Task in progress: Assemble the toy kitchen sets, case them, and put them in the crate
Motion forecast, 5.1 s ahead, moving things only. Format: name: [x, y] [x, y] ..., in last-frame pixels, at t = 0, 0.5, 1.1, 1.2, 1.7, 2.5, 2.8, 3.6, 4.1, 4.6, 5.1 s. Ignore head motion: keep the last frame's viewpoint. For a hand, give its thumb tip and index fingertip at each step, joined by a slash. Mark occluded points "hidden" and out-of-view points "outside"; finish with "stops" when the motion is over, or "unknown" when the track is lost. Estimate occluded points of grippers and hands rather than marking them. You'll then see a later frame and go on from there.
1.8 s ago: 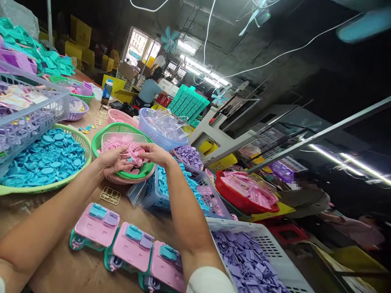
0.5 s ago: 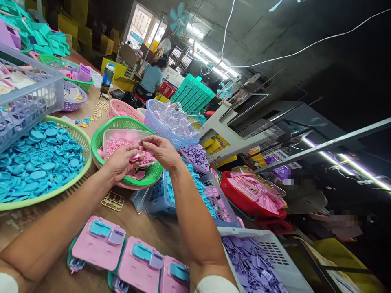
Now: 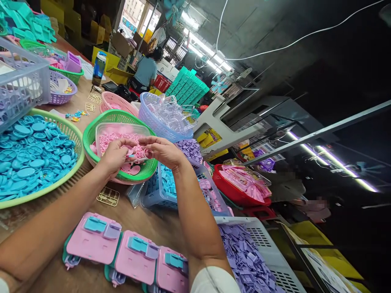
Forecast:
stack of pink toy dishes: [130, 153] [128, 149] hidden hidden hidden [122, 146] stops
left hand: [130, 153]/[136, 145] [136, 138]/[134, 143] [123, 153]/[124, 151] [124, 152]/[123, 150] [129, 145]/[136, 141] [121, 132]/[126, 138] [121, 128]/[129, 133] [122, 132]/[124, 133] stops
right hand: [145, 149]/[139, 143] [142, 135]/[144, 126] [135, 170]/[131, 170] [135, 170]/[131, 171] [134, 173]/[130, 178] [137, 144]/[134, 144] [127, 131]/[123, 132] [137, 134]/[138, 133] [140, 136]/[136, 132] [134, 137]/[133, 139] [141, 136]/[139, 136]

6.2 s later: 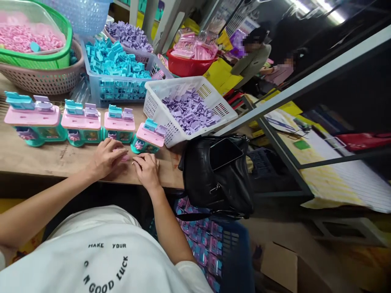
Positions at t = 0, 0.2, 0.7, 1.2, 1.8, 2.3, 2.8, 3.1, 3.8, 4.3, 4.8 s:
pink toy dish: hidden hidden [126, 158] [133, 160] [131, 159] [129, 161] [130, 160] [144, 141] [147, 134] [147, 133] [150, 133]
small pink plastic hook: hidden hidden [140, 162] [143, 162] [134, 159] [130, 160] [132, 159] hidden hidden hidden hidden
left hand: [125, 155]/[127, 154] [119, 154]/[125, 150] [123, 157]/[126, 153] [131, 159]/[129, 163] [132, 159]/[128, 165] [130, 161]/[128, 164] [131, 159]/[128, 163] [148, 138]/[141, 150] [134, 143]/[144, 128] [133, 144]/[144, 130] [127, 157]/[122, 160]
right hand: [134, 162]/[132, 160] [132, 162]/[132, 163] [143, 160]/[138, 161] [146, 164]/[142, 162] [136, 159]/[134, 158] [132, 162]/[132, 157] [133, 160]/[131, 159] [147, 145]/[146, 142] [149, 136]/[147, 134] [148, 139]/[145, 134] [145, 166]/[143, 167]

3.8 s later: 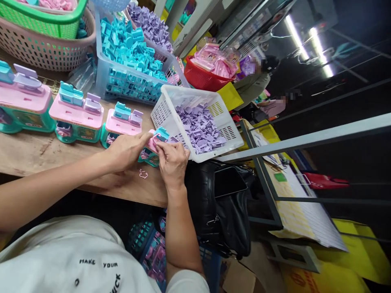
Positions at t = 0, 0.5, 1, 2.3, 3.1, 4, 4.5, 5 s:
pink toy dish: hidden hidden hidden [130, 171] [108, 163] [119, 169] stops
small pink plastic hook: hidden hidden hidden hidden [122, 163] [131, 166] [123, 169] [123, 171]
left hand: [136, 150]/[151, 135] [134, 151]/[151, 138] [124, 165]/[118, 167] [141, 173]/[132, 171] [117, 165]/[114, 163] [124, 168]/[122, 171] [120, 170]/[125, 171] [118, 172]/[121, 168]
right hand: [155, 147]/[152, 143] [154, 149]/[151, 143] [142, 178]/[140, 178] [140, 175]/[131, 164] [122, 164]/[121, 164] [132, 168]/[128, 169] [124, 172]/[122, 173] [125, 175]/[122, 178]

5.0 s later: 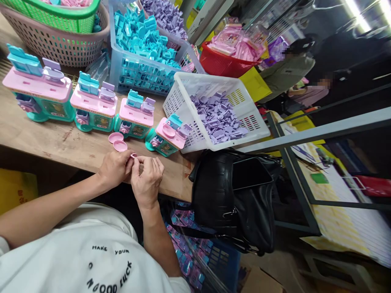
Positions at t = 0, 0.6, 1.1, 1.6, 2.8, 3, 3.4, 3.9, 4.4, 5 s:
pink toy dish: [133, 156] [129, 148] [132, 116] [132, 114] stops
pink toy dish: [120, 146] [120, 146] [120, 146] [120, 146] [118, 151] [120, 151] [121, 159] [123, 156] stops
small pink plastic hook: [135, 156] [131, 149] hidden hidden hidden hidden hidden hidden hidden hidden
small pink plastic hook: hidden hidden hidden [151, 160] [143, 163] [129, 161] [129, 154] stops
left hand: [131, 158]/[133, 156] [135, 148]/[131, 158] [122, 116]/[132, 111] [116, 115]/[130, 107] [122, 146]/[119, 146] [120, 144]/[116, 146] [130, 157]/[123, 153] [136, 156]/[129, 155] [129, 153]/[130, 153] [124, 153]/[127, 155]
right hand: [137, 159]/[134, 163] [129, 158]/[130, 152] [128, 116]/[131, 119] [130, 114]/[132, 120] [141, 164]/[140, 161] [130, 161]/[131, 159] [130, 156]/[129, 157] [136, 151]/[133, 153] [137, 151]/[134, 153] [131, 151]/[129, 155]

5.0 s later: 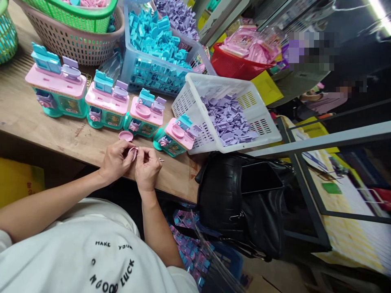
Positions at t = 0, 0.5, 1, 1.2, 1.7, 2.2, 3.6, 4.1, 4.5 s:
pink toy dish: [134, 151] [110, 131] [99, 102] [102, 103] [101, 99] stops
pink toy dish: [126, 136] [126, 136] [126, 136] [126, 136] [126, 136] [126, 134] [131, 149] [136, 153] [135, 152]
small pink plastic hook: [137, 149] [109, 131] hidden hidden hidden hidden hidden hidden hidden
left hand: [134, 150]/[136, 152] [113, 130]/[110, 132] [84, 102]/[94, 104] [88, 105]/[96, 107] [89, 109]/[98, 108] [127, 145]/[129, 144] [136, 146]/[134, 148] [139, 152]/[135, 154] [140, 153]/[135, 154]
right hand: [140, 148]/[137, 152] [104, 149]/[106, 140] [103, 105]/[99, 104] [104, 105]/[101, 103] [102, 108]/[95, 102] [164, 162]/[160, 157] [156, 156]/[155, 160] [156, 159]/[154, 161] [156, 158]/[153, 158]

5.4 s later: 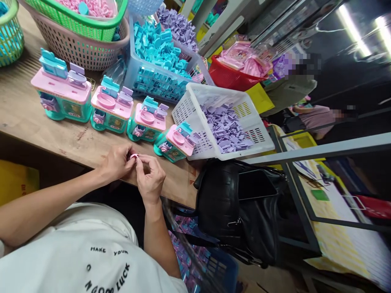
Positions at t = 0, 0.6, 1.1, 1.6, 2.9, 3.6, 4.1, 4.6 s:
pink toy dish: [134, 156] [131, 157] [99, 138] [50, 93] [69, 107] [57, 111] [64, 115] [64, 115]
left hand: [133, 157]/[132, 159] [130, 156]/[130, 158] [96, 137]/[98, 142] [29, 77]/[44, 86] [44, 92]/[54, 93] [31, 89]/[43, 92] outside outside
right hand: [139, 159]/[136, 161] [133, 160]/[131, 159] [95, 153]/[96, 142] [40, 91]/[50, 96] [63, 108]/[56, 105] [44, 114]/[54, 114] outside unknown

